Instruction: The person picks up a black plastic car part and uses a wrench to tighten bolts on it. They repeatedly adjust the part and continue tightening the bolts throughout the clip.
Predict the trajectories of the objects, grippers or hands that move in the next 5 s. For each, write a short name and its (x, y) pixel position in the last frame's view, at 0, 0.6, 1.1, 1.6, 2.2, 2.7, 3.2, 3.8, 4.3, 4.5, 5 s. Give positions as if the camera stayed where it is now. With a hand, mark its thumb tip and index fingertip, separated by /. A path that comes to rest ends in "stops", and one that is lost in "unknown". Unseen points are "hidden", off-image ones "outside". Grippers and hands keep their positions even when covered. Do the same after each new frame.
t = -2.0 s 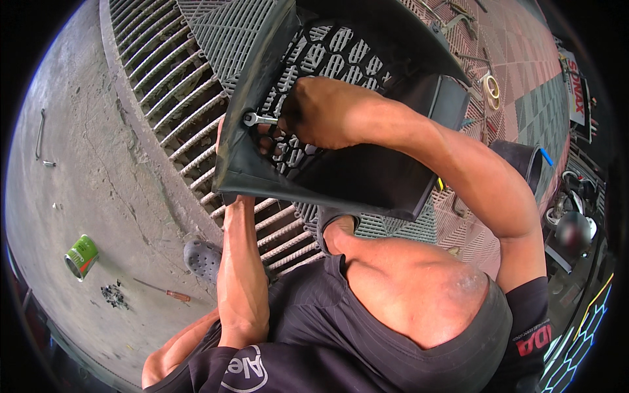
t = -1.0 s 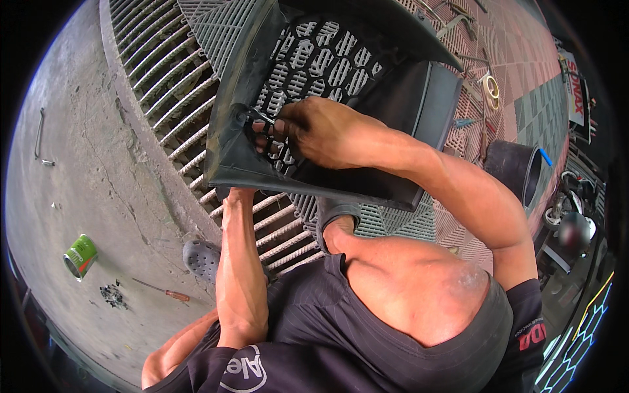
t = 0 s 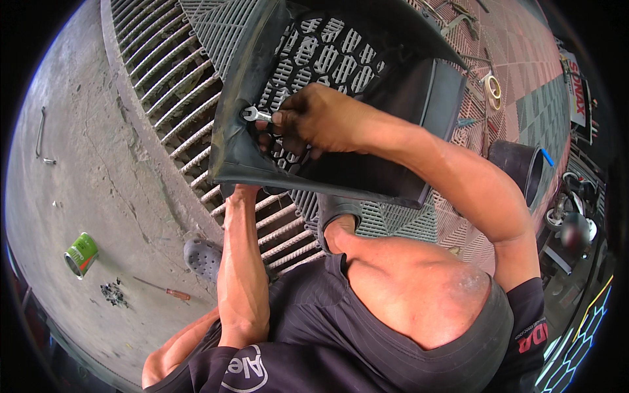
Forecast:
black plastic car part with honeycomb grille: (335, 94) (338, 96) (345, 102) (340, 96) (334, 94) (333, 93) (338, 94) (336, 92) (337, 101) stops
small silver combination wrench: (277, 120) (281, 134) (284, 125) (279, 124) (273, 140) (285, 125) (277, 122) (275, 128) (267, 146) (283, 140) (280, 130)
left hand: (237, 121)/(251, 118) (238, 122)/(252, 120) (233, 121)/(250, 114) (243, 126)/(252, 115) (237, 121)/(250, 120) (236, 133)/(253, 128) (239, 121)/(255, 119) (231, 126)/(245, 120) (230, 127)/(244, 123) (227, 124)/(241, 121) (223, 125)/(248, 121)
right hand: (275, 120)/(279, 140) (282, 134)/(284, 139) (285, 124)/(293, 132) (280, 124)/(285, 136) (275, 135)/(282, 143) (297, 130)/(299, 125) (278, 124)/(285, 126) (271, 129)/(273, 138) (270, 148)/(271, 142) (281, 143)/(286, 144) (280, 131)/(283, 135)

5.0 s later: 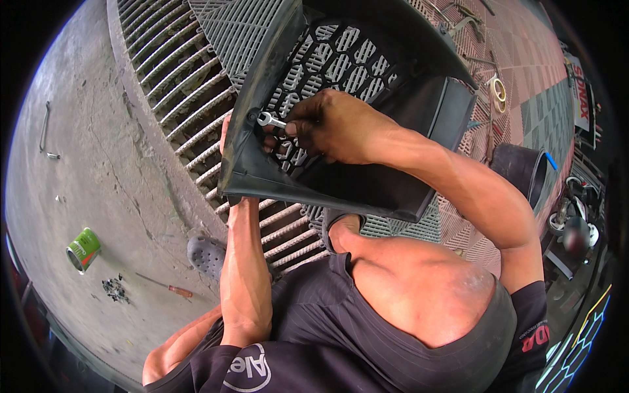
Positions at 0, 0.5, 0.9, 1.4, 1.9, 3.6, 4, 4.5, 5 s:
small silver combination wrench: (289, 128) (284, 130) (275, 138) (304, 138) (299, 121) (285, 119) (277, 116) (273, 138) (296, 129)
left hand: (231, 121)/(256, 118) (241, 121)/(254, 117) (259, 131)/(264, 121) (247, 125)/(261, 122) (240, 118)/(252, 113) (236, 121)/(256, 116) (233, 122)/(252, 115) (235, 122)/(253, 116) (235, 115)/(253, 111)
right hand: (289, 128)/(292, 133) (284, 130)/(282, 142) (271, 137)/(272, 135) (301, 126)/(285, 133) (300, 130)/(294, 116) (286, 120)/(288, 121) (277, 130)/(291, 127) (269, 138)/(273, 142) (305, 133)/(305, 133)

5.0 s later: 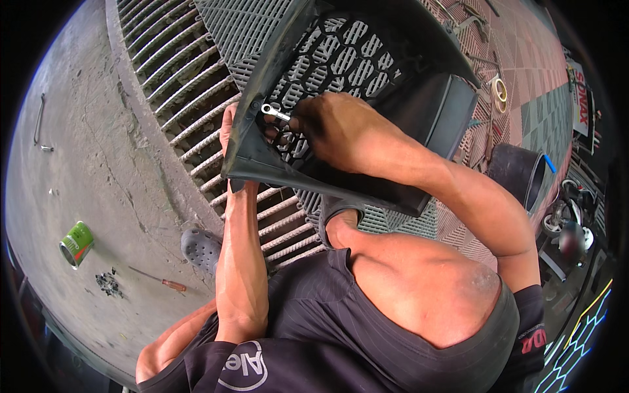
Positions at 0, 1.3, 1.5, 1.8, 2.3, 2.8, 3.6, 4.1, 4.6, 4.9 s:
black plastic car part with honeycomb grille: (349, 97) (348, 97) (351, 99) (348, 88) (344, 92) (352, 99) (347, 96) (353, 100) (352, 112) (347, 104)
small silver combination wrench: (293, 121) (289, 122) (286, 115) (282, 108) (283, 128) (283, 111) (286, 117) (282, 108) (287, 116) (282, 118)
left hand: (229, 105)/(248, 102) (234, 110)/(250, 105) (234, 106)/(251, 104) (235, 107)/(248, 104) (235, 110)/(249, 110) (235, 106)/(253, 106) (233, 106)/(249, 106) (234, 106)/(253, 105) (237, 108)/(257, 106) (238, 119)/(260, 116)
right hand: (303, 125)/(302, 125) (295, 127)/(302, 132) (296, 120)/(303, 124) (291, 119)/(291, 119) (290, 131)/(291, 135) (299, 112)/(309, 116) (292, 123)/(300, 130) (295, 109)/(305, 107) (293, 123)/(303, 129) (280, 130)/(294, 127)

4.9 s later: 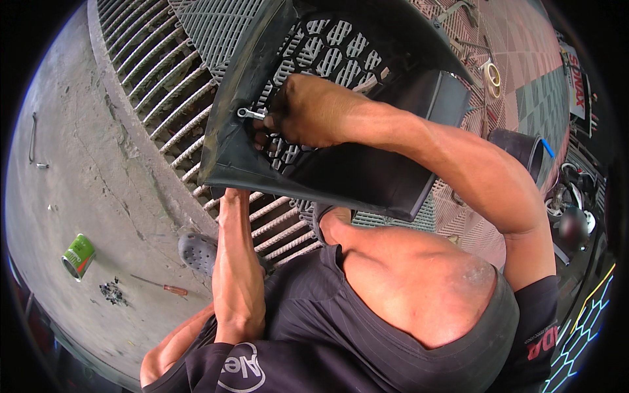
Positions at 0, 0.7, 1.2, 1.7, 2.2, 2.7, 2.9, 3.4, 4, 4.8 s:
black plastic car part with honeycomb grille: (335, 99) (336, 91) (339, 94) (331, 86) (336, 98) (333, 89) (339, 95) (338, 92) (340, 97) (339, 100)
small silver combination wrench: (268, 118) (262, 128) (269, 119) (260, 127) (271, 120) (261, 128) (274, 127) (271, 116) (271, 122) (281, 125)
left hand: (226, 121)/(248, 116) (234, 119)/(242, 113) (220, 111)/(239, 109) (226, 118)/(241, 116) (224, 113)/(240, 110) (251, 120)/(250, 119) (237, 117)/(243, 115) (236, 113)/(244, 110) stops
right hand: (266, 130)/(281, 126) (258, 129)/(261, 139) (272, 124)/(272, 130) (254, 129)/(259, 133) (268, 122)/(277, 128) (261, 128)/(266, 135) (273, 130)/(277, 136) (271, 125)/(273, 137) (271, 126)/(272, 136) (283, 129)/(282, 137)

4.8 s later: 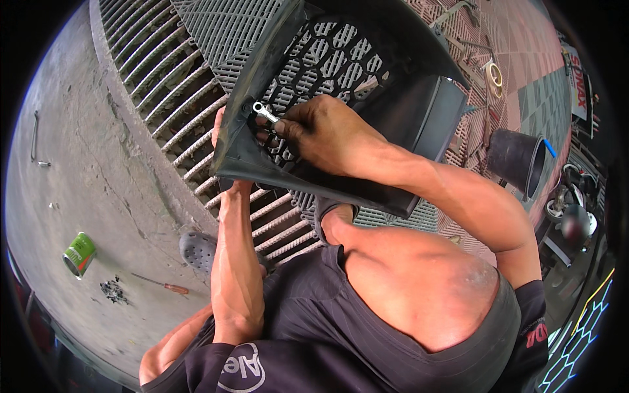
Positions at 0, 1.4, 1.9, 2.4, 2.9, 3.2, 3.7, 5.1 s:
small silver combination wrench: (279, 124) (266, 124) (277, 112) (265, 128) (282, 115) (277, 109) (282, 126) (269, 104)
left hand: (232, 114)/(245, 111) (232, 108)/(247, 111) (232, 105)/(248, 106) (245, 109)/(252, 114) (231, 105)/(249, 106) (234, 105)/(245, 105) (241, 111)/(249, 108) (241, 118)/(256, 112)
right hand: (282, 128)/(281, 136) (266, 126)/(264, 133) (273, 115)/(280, 124) (265, 127)/(264, 133) (276, 120)/(282, 124) (274, 115)/(278, 122) (283, 130)/(285, 137) (283, 114)/(291, 110)

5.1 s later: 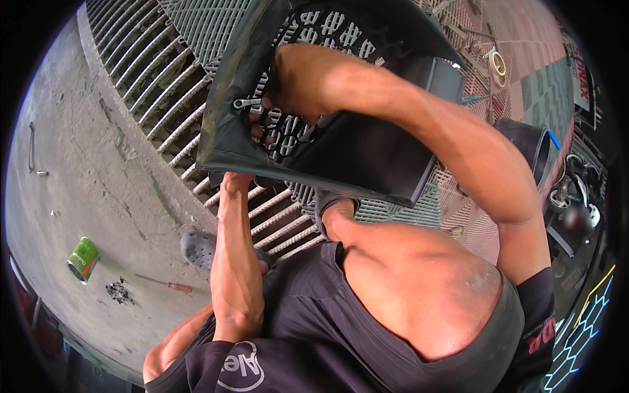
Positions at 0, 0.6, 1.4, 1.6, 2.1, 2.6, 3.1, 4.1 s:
black plastic car part with honeycomb grille: (329, 87) (332, 91) (335, 84) (329, 79) (338, 87) (334, 85) (338, 92) (347, 94)
small silver combination wrench: (264, 100) (254, 124) (269, 107) (255, 125) (275, 113) (271, 105) (261, 126) (288, 107)
left hand: (237, 115)/(253, 108) (237, 116)/(247, 108) (240, 110)/(252, 106) (249, 122)/(249, 112) (235, 111)/(246, 104) (236, 111)/(249, 103) (240, 116)/(251, 114) (230, 98)/(248, 99)
right hand: (280, 110)/(288, 105) (256, 127)/(260, 143) (268, 112)/(290, 117) (256, 128)/(265, 133) (281, 112)/(288, 115) (277, 107)/(288, 111) (260, 129)/(266, 139) (293, 109)/(298, 111)

